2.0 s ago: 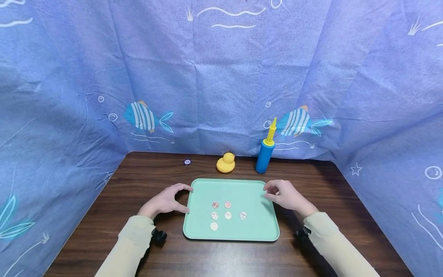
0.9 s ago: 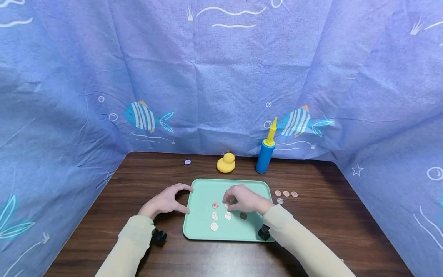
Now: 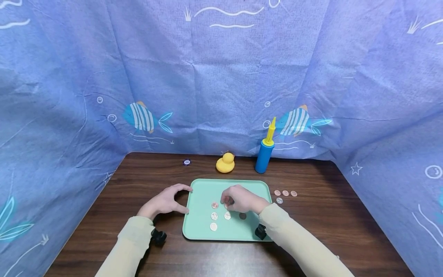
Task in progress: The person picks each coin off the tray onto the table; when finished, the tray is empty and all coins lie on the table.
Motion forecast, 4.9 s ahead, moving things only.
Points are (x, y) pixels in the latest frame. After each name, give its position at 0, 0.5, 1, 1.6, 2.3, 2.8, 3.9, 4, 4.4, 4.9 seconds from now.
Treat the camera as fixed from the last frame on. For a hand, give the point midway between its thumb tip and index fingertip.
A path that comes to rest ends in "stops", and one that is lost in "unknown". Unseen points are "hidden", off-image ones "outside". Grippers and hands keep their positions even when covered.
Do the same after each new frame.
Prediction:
copper coin: (226, 205) (227, 206) (228, 206) (231, 204) (243, 203) (258, 199) (284, 200) (286, 201) stops
right hand: (225, 208) (225, 207) (225, 208) (229, 207) (241, 206) (257, 201) (284, 202) (286, 202) stops

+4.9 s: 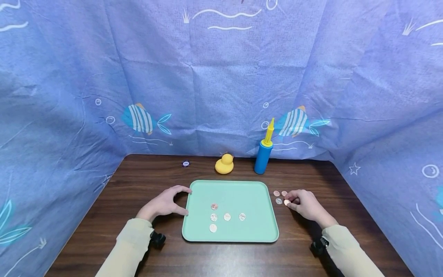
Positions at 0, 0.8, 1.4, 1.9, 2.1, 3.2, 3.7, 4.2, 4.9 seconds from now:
right hand: (287, 204) (286, 203) (282, 197) (264, 194) (257, 196) (214, 207) (210, 209) stops

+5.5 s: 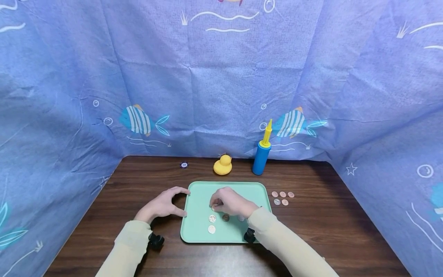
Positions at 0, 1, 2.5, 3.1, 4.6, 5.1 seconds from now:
copper coin: (213, 208) (229, 205) (272, 200) (287, 201) (293, 202) (293, 203)
right hand: (211, 210) (227, 208) (272, 203) (288, 203) (294, 204) (290, 200)

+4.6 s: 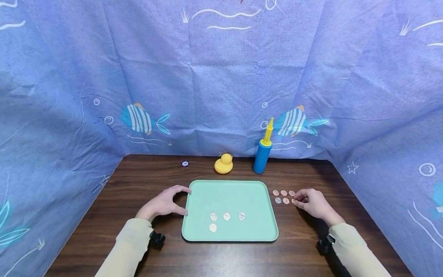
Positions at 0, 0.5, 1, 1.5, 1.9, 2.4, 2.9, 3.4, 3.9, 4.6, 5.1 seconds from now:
silver coin: (242, 216) (242, 216) (242, 216) (242, 216) (242, 216) (241, 216) (241, 216) (242, 216) (243, 214) (246, 213) (258, 207)
right hand: (295, 203) (291, 199) (270, 201) (253, 209) (244, 214) (239, 218) (239, 218) (240, 219) (241, 218) (246, 216) (258, 209)

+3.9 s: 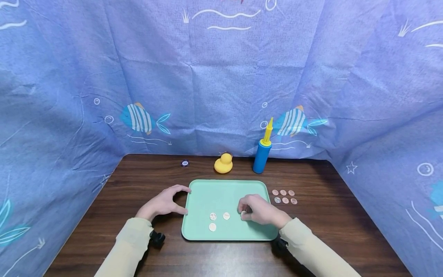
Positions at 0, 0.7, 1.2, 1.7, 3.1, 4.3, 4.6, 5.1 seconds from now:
silver coin: (243, 214) (246, 212) (257, 206) (271, 205) (280, 212) (280, 208) stops
right hand: (241, 217) (245, 216) (257, 208) (271, 207) (281, 213) (280, 209) (280, 202) (263, 200)

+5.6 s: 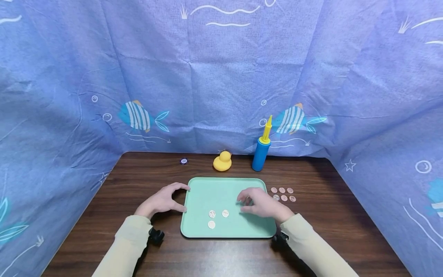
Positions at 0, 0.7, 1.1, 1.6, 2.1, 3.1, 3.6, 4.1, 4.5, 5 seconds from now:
silver coin: (225, 213) (225, 213) (225, 213) (224, 214) (224, 215) (226, 213) (229, 212) (240, 208) (255, 204) (272, 202)
right hand: (239, 208) (223, 217) (221, 216) (221, 216) (221, 217) (223, 217) (228, 215) (240, 211) (254, 206) (272, 204)

